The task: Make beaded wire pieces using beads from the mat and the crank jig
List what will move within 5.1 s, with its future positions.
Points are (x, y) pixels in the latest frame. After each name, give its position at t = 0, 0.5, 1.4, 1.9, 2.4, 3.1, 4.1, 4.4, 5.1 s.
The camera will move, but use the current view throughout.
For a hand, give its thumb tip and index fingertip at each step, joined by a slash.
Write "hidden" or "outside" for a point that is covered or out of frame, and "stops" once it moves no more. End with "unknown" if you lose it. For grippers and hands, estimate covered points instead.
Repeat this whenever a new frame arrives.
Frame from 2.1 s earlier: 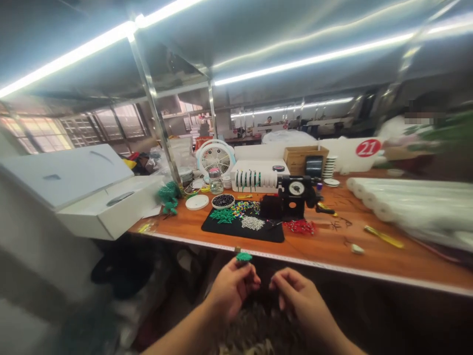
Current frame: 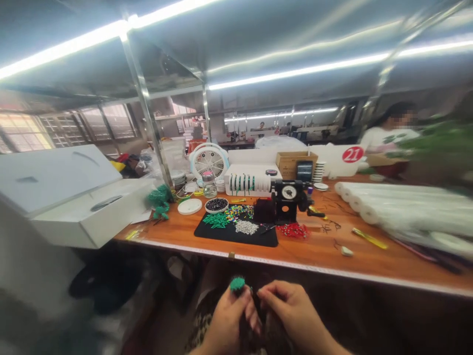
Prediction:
bundle of dark cords with green bead tips: (237, 286) (241, 284) (249, 290) (228, 276) (251, 288) (241, 284) (249, 288) (250, 289) (227, 276)
left hand: (253, 289)/(248, 307) (252, 287)/(242, 304) (260, 300)/(255, 300) (239, 276)/(234, 288) (265, 293)/(262, 303) (253, 289)/(246, 307) (260, 294)/(253, 299) (261, 296)/(254, 297) (237, 279)/(236, 292)
right hand: (257, 292)/(260, 307) (261, 300)/(266, 318) (256, 301)/(253, 303) (262, 322)/(267, 336) (258, 282)/(262, 296) (262, 297)/(265, 308) (261, 294)/(260, 302) (259, 304)/(260, 315) (260, 310)/(263, 323)

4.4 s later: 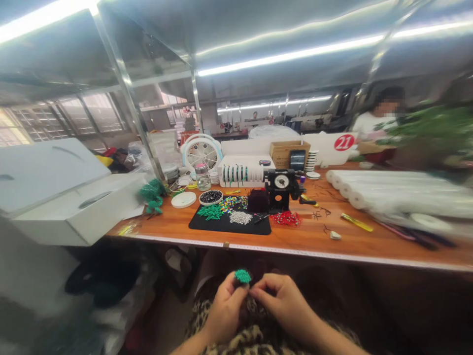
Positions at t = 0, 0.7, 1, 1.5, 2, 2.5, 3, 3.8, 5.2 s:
bundle of dark cords with green bead tips: (242, 277) (220, 266) (226, 268) (204, 256) (235, 274) (210, 269) (234, 277) (236, 289) (236, 272)
left hand: (252, 282)/(247, 284) (229, 269)/(229, 280) (234, 270)/(233, 283) (213, 254)/(211, 265) (249, 271)/(245, 278) (225, 265)/(227, 264) (249, 273)/(247, 287) (258, 292)/(257, 299) (249, 276)/(245, 288)
right hand: (251, 290)/(252, 300) (252, 295)/(255, 306) (250, 298)/(248, 291) (290, 291)/(292, 299) (253, 300)/(260, 311) (262, 289)/(270, 301) (256, 314)/(263, 321) (255, 301)/(250, 290) (259, 280)/(253, 287)

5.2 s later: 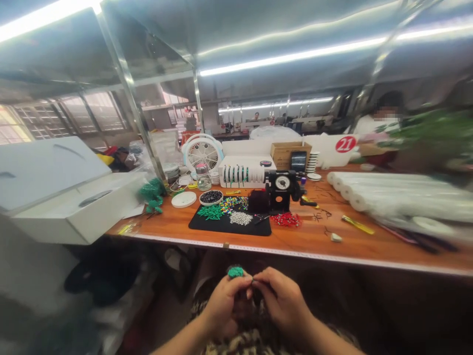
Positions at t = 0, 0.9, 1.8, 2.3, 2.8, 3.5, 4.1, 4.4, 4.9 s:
bundle of dark cords with green bead tips: (236, 273) (231, 277) (231, 275) (243, 280) (234, 272) (236, 274) (240, 279) (210, 250) (242, 277)
left hand: (250, 277)/(245, 290) (247, 276)/(243, 296) (248, 273)/(242, 296) (257, 286)/(253, 302) (246, 275)/(242, 296) (251, 280)/(246, 295) (251, 290)/(246, 302) (225, 260)/(220, 263) (252, 286)/(251, 286)
right hand: (259, 282)/(254, 290) (256, 284)/(258, 295) (253, 284)/(253, 295) (252, 273)/(255, 285) (250, 290)/(255, 300) (249, 281)/(251, 294) (256, 308)/(269, 314) (266, 295)/(278, 303) (247, 275)/(250, 284)

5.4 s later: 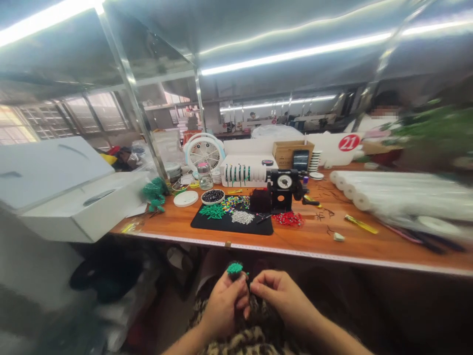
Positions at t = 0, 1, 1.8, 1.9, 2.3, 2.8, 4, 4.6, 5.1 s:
bundle of dark cords with green bead tips: (234, 269) (236, 271) (236, 272) (236, 272) (239, 277) (225, 266) hidden (239, 269) (236, 269)
left hand: (248, 274)/(243, 282) (246, 276)/(236, 291) (247, 277)/(236, 292) (248, 277)/(237, 292) (253, 281)/(247, 287) (237, 268)/(233, 279) unknown
right hand: (252, 285)/(255, 294) (252, 287)/(255, 299) (253, 288)/(256, 301) (253, 286)/(257, 299) (252, 282)/(250, 288) (255, 299)/(259, 310) (259, 267)/(262, 273) (257, 286)/(256, 295) (256, 290)/(255, 299)

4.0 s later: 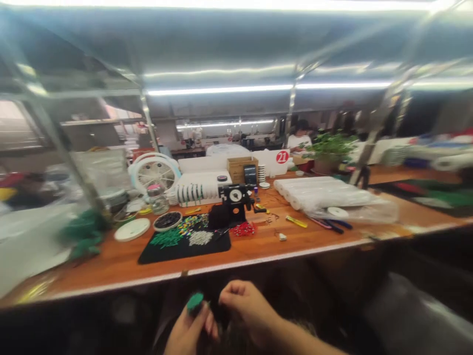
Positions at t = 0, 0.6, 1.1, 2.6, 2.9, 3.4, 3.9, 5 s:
bundle of dark cords with green bead tips: hidden (192, 310) (190, 311) (201, 313) (191, 311) (189, 310) (187, 311) (190, 320)
right hand: (215, 298)/(220, 304) (211, 323)/(212, 336) (210, 329)/(211, 341) (208, 307)/(214, 320) (211, 309)/(218, 319) (208, 319)/(215, 330) (208, 325)/(211, 334) (208, 329)/(205, 318)

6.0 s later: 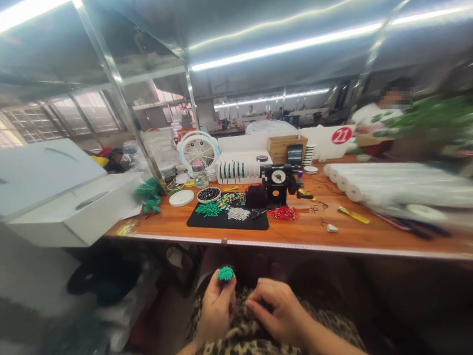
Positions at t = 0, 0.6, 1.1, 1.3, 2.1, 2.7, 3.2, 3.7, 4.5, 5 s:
bundle of dark cords with green bead tips: (225, 274) (183, 247) (228, 258) (221, 258) (231, 269) (232, 277) (216, 265) (211, 253) (199, 200) (207, 190)
thin dark cord with green beads: hidden (218, 263) (240, 279) (249, 287) hidden hidden hidden (300, 234) stops
left hand: (235, 274)/(229, 285) (197, 242)/(190, 253) (241, 260)/(233, 274) (229, 254)/(224, 268) (249, 266)/(238, 282) (250, 278)/(250, 277) (234, 262)/(226, 268) (228, 248)/(225, 256) (210, 199)/(209, 204) (211, 185)/(210, 187)
right hand: (248, 305)/(249, 306) (276, 279)/(283, 294) (252, 301)/(248, 284) (253, 289)/(263, 303) (248, 294)/(254, 306) (249, 283)/(258, 294) (264, 306)/(266, 311) (299, 224)/(296, 229) (258, 255)/(261, 263) (248, 237)/(253, 245)

